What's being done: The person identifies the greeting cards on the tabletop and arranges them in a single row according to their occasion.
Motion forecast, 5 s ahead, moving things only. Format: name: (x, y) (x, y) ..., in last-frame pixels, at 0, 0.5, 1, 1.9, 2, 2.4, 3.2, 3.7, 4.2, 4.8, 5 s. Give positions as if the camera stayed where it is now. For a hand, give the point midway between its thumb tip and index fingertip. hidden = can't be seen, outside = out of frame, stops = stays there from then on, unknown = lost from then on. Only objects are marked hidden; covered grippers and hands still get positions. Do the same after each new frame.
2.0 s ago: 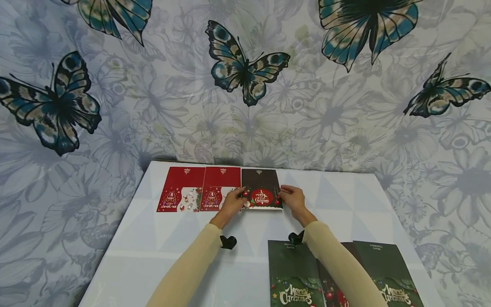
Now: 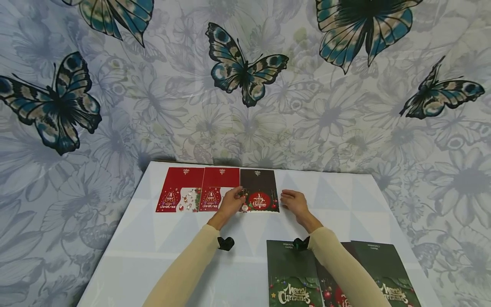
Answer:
dark brown Christmas card with red bauble: (331, 283) (331, 283) (331, 283) (331, 283) (331, 283) (331, 283) (331, 283) (356, 273) (358, 283) (357, 276) (355, 269)
left hand: (243, 193) (250, 205) (267, 223) (308, 257) (312, 262) (321, 277) (328, 282) (329, 283) (328, 283) (325, 280) (323, 273)
right hand: (282, 196) (291, 201) (307, 218) (340, 246) (343, 249) (354, 260) (366, 267) (368, 269) (369, 271) (368, 265) (368, 260)

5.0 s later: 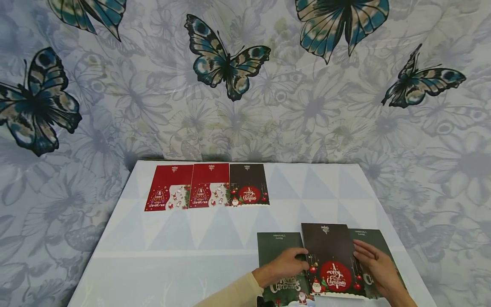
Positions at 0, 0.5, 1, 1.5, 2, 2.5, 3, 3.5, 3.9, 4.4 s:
dark brown Christmas card with red bauble: (330, 258) (324, 245) (313, 233) (303, 221) (298, 214) (294, 207) (291, 198) (290, 193) (289, 188) (288, 186)
left hand: (311, 263) (304, 248) (295, 235) (286, 222) (279, 213) (274, 208) (274, 199) (273, 193) (273, 191) (272, 189)
right hand: (355, 248) (347, 236) (338, 228) (328, 218) (322, 211) (317, 205) (312, 197) (310, 191) (311, 187) (309, 186)

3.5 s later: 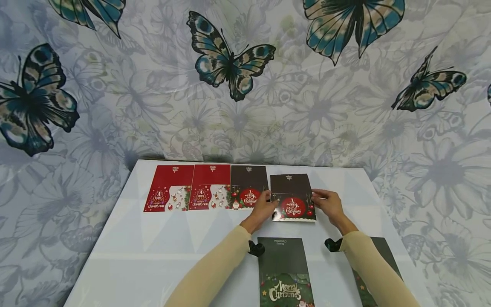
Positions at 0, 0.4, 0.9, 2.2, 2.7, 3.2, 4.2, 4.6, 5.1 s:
dark brown Christmas card with red bauble: (292, 197) (292, 192) (291, 189) (287, 187) stops
left hand: (275, 197) (275, 194) (274, 192) (272, 193) (261, 207) (250, 232) (254, 260) (258, 266) (259, 266)
right hand: (313, 195) (314, 192) (312, 190) (314, 194) (314, 208) (316, 226) (316, 253) (314, 258) (311, 260)

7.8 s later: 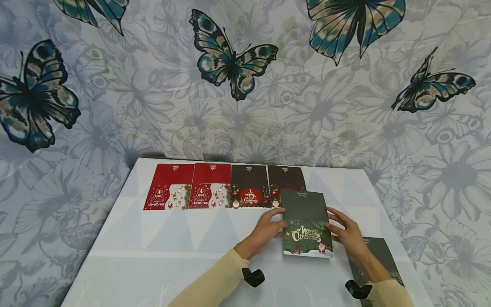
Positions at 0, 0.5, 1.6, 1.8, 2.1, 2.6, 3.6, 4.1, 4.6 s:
green Merry Christmas card: (306, 223) (310, 214) (328, 194) (330, 194) (331, 194) (329, 190) (325, 188) stops
right hand: (328, 217) (330, 209) (345, 188) (348, 189) (348, 188) (349, 184) (348, 188) (348, 188) (348, 194)

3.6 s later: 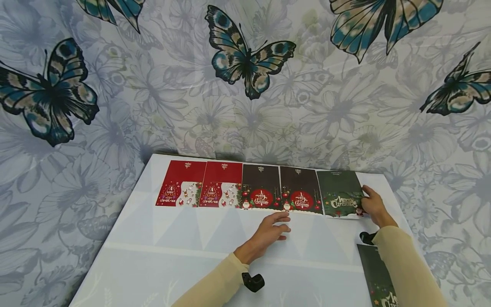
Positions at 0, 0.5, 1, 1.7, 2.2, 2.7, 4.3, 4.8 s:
green Merry Christmas card: (383, 281) (383, 281) (383, 281) (383, 281) (383, 281) (396, 294) (384, 293) (384, 299)
right hand: (366, 194) (367, 195) (366, 200) (395, 249) unknown

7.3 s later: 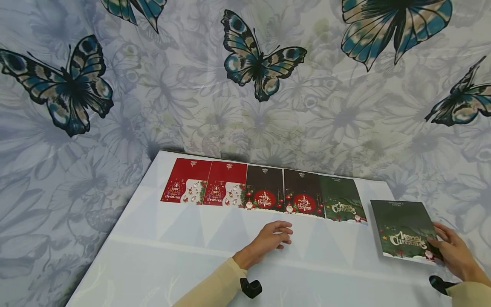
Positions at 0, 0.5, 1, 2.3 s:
green Merry Christmas card: hidden (397, 219) (397, 212) (380, 203)

